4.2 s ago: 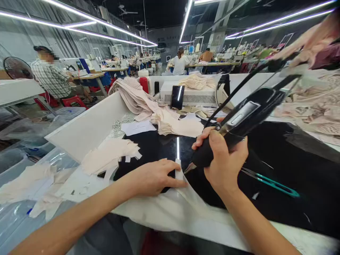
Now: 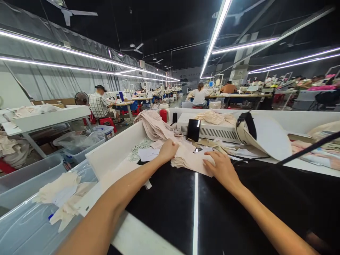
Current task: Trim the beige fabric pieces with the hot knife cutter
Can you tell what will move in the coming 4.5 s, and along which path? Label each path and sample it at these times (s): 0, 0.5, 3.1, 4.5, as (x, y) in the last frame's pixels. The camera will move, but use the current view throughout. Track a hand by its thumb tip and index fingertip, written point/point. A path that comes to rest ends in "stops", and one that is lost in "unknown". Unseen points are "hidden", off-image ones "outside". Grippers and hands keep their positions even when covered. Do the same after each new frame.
beige fabric piece: hidden hidden (172, 197) (188, 229)
left hand: (181, 146)/(177, 145) (186, 153)/(186, 149) (166, 187)/(168, 193) (193, 203)/(193, 200)
right hand: (205, 159)/(203, 155) (199, 167)/(196, 162) (187, 204)/(188, 206) (214, 246)/(217, 244)

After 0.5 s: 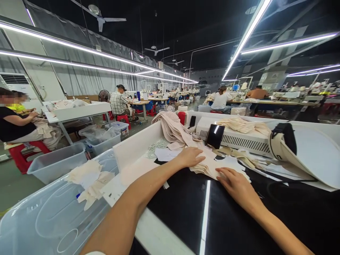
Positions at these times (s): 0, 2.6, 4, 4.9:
beige fabric piece: hidden (193, 201) (205, 237) outside
left hand: (205, 158)/(204, 154) (191, 189)/(187, 196) (212, 212)/(212, 209) outside
right hand: (218, 175)/(214, 170) (209, 211)/(208, 213) outside outside

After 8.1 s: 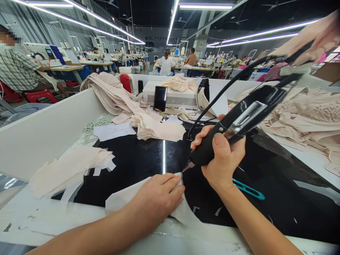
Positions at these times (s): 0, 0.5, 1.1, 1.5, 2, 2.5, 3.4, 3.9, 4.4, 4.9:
black hot knife cutter: (239, 120) (244, 121) (234, 123) (228, 123) (225, 124) (248, 121) (275, 141) (282, 146) (281, 145) (284, 145)
beige fabric piece: (163, 198) (162, 198) (161, 199) (160, 200) (159, 200) (155, 193) (150, 184) (173, 198) (160, 189) (162, 190)
left hand: (184, 192)/(183, 189) (182, 192)/(180, 192) (180, 191)/(180, 193) (180, 191)/(179, 192) (180, 191)/(181, 191) (174, 183)/(176, 180) (180, 194)/(178, 190) (198, 229)/(199, 221) (194, 203)/(192, 193) outside
right hand: (212, 132)/(218, 130) (215, 132)/(222, 130) (204, 133)/(213, 130) (200, 134)/(210, 131) (196, 136)/(206, 131) (214, 132)/(224, 131) (234, 151)/(242, 145) (243, 156)/(245, 152) (241, 152)/(249, 151) (247, 153)/(252, 153)

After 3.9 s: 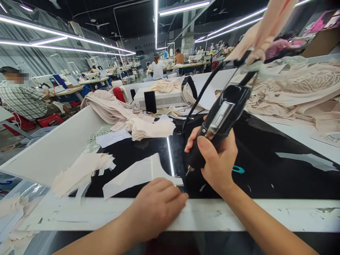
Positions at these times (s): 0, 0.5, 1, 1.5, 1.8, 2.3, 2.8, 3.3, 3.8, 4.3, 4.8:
black hot knife cutter: (220, 123) (224, 123) (225, 122) (212, 126) (210, 126) (210, 126) (210, 126) (209, 126) (211, 130) (215, 133) (215, 130)
beige fabric piece: (144, 171) (143, 172) (145, 173) (141, 171) (140, 170) (140, 170) (139, 170) (139, 170) (138, 171) (136, 173) (135, 173)
left hand: (185, 203)/(187, 198) (186, 186)/(184, 179) (224, 235)/(208, 233) (175, 187)/(178, 184) (180, 190)/(181, 181) (179, 190)/(180, 180) (179, 189)/(180, 181) (180, 190)/(181, 181) (180, 191)/(181, 181) (176, 192)/(176, 184) (173, 192)/(175, 184)
right hand: (195, 136)/(204, 133) (198, 133)/(209, 132) (201, 133)/(211, 134) (189, 138)/(198, 136) (186, 139)/(196, 137) (187, 139)/(196, 137) (187, 139)/(196, 136) (186, 138)/(194, 137) (188, 142)/(195, 138) (191, 142)/(202, 129) (192, 140)/(202, 125)

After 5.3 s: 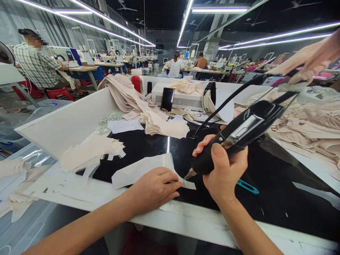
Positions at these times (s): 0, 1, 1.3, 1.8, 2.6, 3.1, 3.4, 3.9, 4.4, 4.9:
black hot knife cutter: (237, 136) (247, 138) (245, 142) (257, 144) (246, 133) (232, 132) (222, 130) (216, 128) stops
beige fabric piece: (150, 166) (150, 166) (150, 166) (150, 166) (161, 167) (157, 192) (155, 191) stops
left hand: (180, 194)/(182, 186) (180, 193)/(182, 186) (179, 193)/(183, 186) (180, 193)/(183, 186) (161, 175)/(164, 176) (166, 173)/(170, 172) (170, 182)/(175, 169) (168, 182)/(173, 168) stops
right hand: (210, 141)/(220, 137) (217, 142)/(226, 139) (214, 148)/(223, 138) (222, 148)/(235, 138) (219, 138)/(227, 139) (208, 137)/(216, 137) (199, 134)/(208, 133) (194, 132)/(202, 131) stops

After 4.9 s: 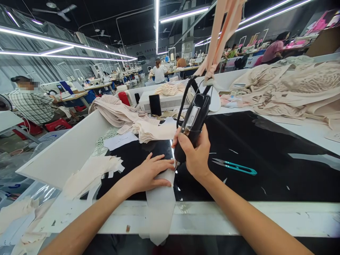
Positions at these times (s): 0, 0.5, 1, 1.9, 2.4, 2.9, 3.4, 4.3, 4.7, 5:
black hot knife cutter: (193, 123) (195, 126) (198, 128) (199, 121) (205, 125) (209, 141) (213, 145) (192, 118) (189, 119) (188, 119)
beige fabric piece: (160, 199) (161, 200) (162, 199) (164, 205) (162, 180) (164, 181) (166, 185) (163, 187) stops
left hand: (170, 187)/(175, 172) (170, 186)/(174, 173) (171, 186)/(176, 172) (168, 187)/(168, 190) (151, 183)/(166, 189) (165, 168)/(177, 169) (164, 172)/(175, 172) stops
right hand: (175, 132)/(185, 129) (177, 137)/(185, 132) (178, 142)/(185, 138) (181, 135)/(189, 128) (179, 138)/(191, 127) (184, 152)/(194, 138) (190, 151)/(201, 137) (173, 125)/(184, 122) (171, 126)/(182, 125) (171, 127)/(180, 124)

